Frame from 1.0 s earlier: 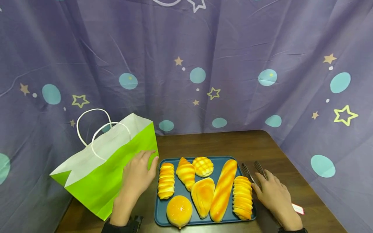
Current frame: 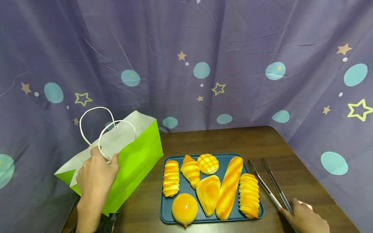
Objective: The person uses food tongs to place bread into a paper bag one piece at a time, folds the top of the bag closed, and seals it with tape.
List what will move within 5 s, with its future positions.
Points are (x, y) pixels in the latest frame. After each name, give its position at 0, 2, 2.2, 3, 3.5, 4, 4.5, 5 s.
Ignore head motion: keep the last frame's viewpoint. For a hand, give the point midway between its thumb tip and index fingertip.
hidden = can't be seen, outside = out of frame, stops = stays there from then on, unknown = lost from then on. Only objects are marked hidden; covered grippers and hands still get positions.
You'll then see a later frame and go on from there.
green paper bag: (117, 163) (104, 180) (101, 187) (129, 182) (129, 182) (129, 184) (129, 185) (127, 189)
metal food tongs: (274, 190) (251, 172) (252, 172) (245, 165) (241, 171) (245, 169) (236, 170) (200, 191)
checkered round bun: (207, 164) (207, 164) (207, 164) (207, 164) (205, 164) (211, 159) (196, 157) (172, 175)
left hand: (108, 155) (59, 165) (59, 159) (101, 151) (102, 151) stops
right hand: (291, 210) (266, 180) (264, 177) (257, 172) (256, 179) (262, 176) (262, 174) (253, 186)

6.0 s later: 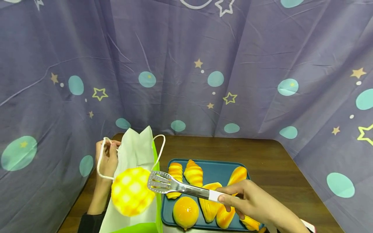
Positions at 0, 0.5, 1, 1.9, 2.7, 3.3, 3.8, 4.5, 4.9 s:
green paper bag: (136, 165) (137, 185) (137, 182) (139, 181) (139, 181) (139, 180) (140, 180) (138, 182) (137, 184)
metal food tongs: (198, 192) (201, 193) (224, 182) (228, 182) (227, 183) (233, 175) (236, 170) (229, 179) (209, 192)
checkered round bun: (133, 192) (145, 218) stops
croissant: (194, 173) (194, 173) (194, 173) (194, 173) (200, 172) (203, 160) (198, 147) (173, 157) (141, 177)
right hand: (225, 205) (227, 203) (249, 197) (242, 192) (242, 196) (247, 189) (253, 183) (254, 197) (238, 211)

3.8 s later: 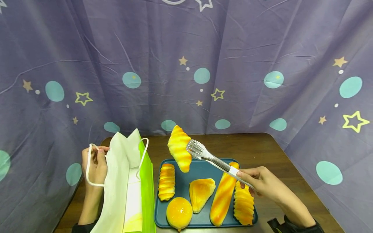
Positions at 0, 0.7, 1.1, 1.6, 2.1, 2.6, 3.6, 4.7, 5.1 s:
metal food tongs: (224, 167) (215, 178) (195, 193) (176, 193) (176, 194) (177, 194) (211, 195) (194, 190) (195, 192)
croissant: (180, 148) (151, 161) (119, 184) (113, 185) (118, 184) (116, 188) (134, 196) stops
right hand: (242, 179) (240, 194) (224, 210) (202, 209) (199, 203) (201, 202) (232, 206) (211, 198) (211, 202)

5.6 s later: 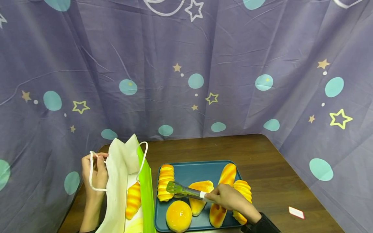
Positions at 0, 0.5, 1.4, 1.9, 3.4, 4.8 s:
metal food tongs: (196, 194) (205, 183) (210, 182) (184, 200) (197, 200) (213, 219)
ridged bread roll: (166, 182) (168, 163) (152, 152) (115, 182) (138, 187) (138, 187)
right hand: (213, 204) (222, 195) (236, 197) (217, 215) (229, 215) (238, 228)

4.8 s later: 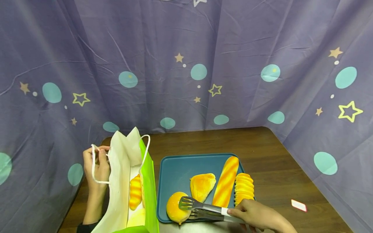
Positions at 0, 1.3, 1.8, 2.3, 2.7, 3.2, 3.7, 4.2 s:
green paper bag: (129, 184) (130, 184) (127, 184) (130, 175) (129, 174) (127, 185) stops
metal food tongs: (216, 212) (216, 205) (215, 206) (187, 203) (184, 199) (184, 199) (212, 188) (235, 177)
glossy round bun: (178, 207) (162, 198) (156, 199) (122, 199) (126, 191) (134, 216) stops
right hand: (240, 222) (249, 217) (251, 219) (221, 216) (216, 214) (219, 212) (246, 204) (253, 189)

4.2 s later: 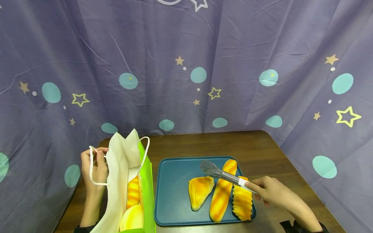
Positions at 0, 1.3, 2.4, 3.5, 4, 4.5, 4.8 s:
metal food tongs: (234, 179) (232, 185) (225, 183) (183, 179) (178, 181) (223, 167) (244, 173)
triangular bread: (200, 191) (198, 193) (165, 193) (121, 190) (135, 197) (136, 216) (136, 216)
right hand: (252, 192) (246, 193) (249, 194) (211, 190) (208, 191) (243, 179) (262, 184)

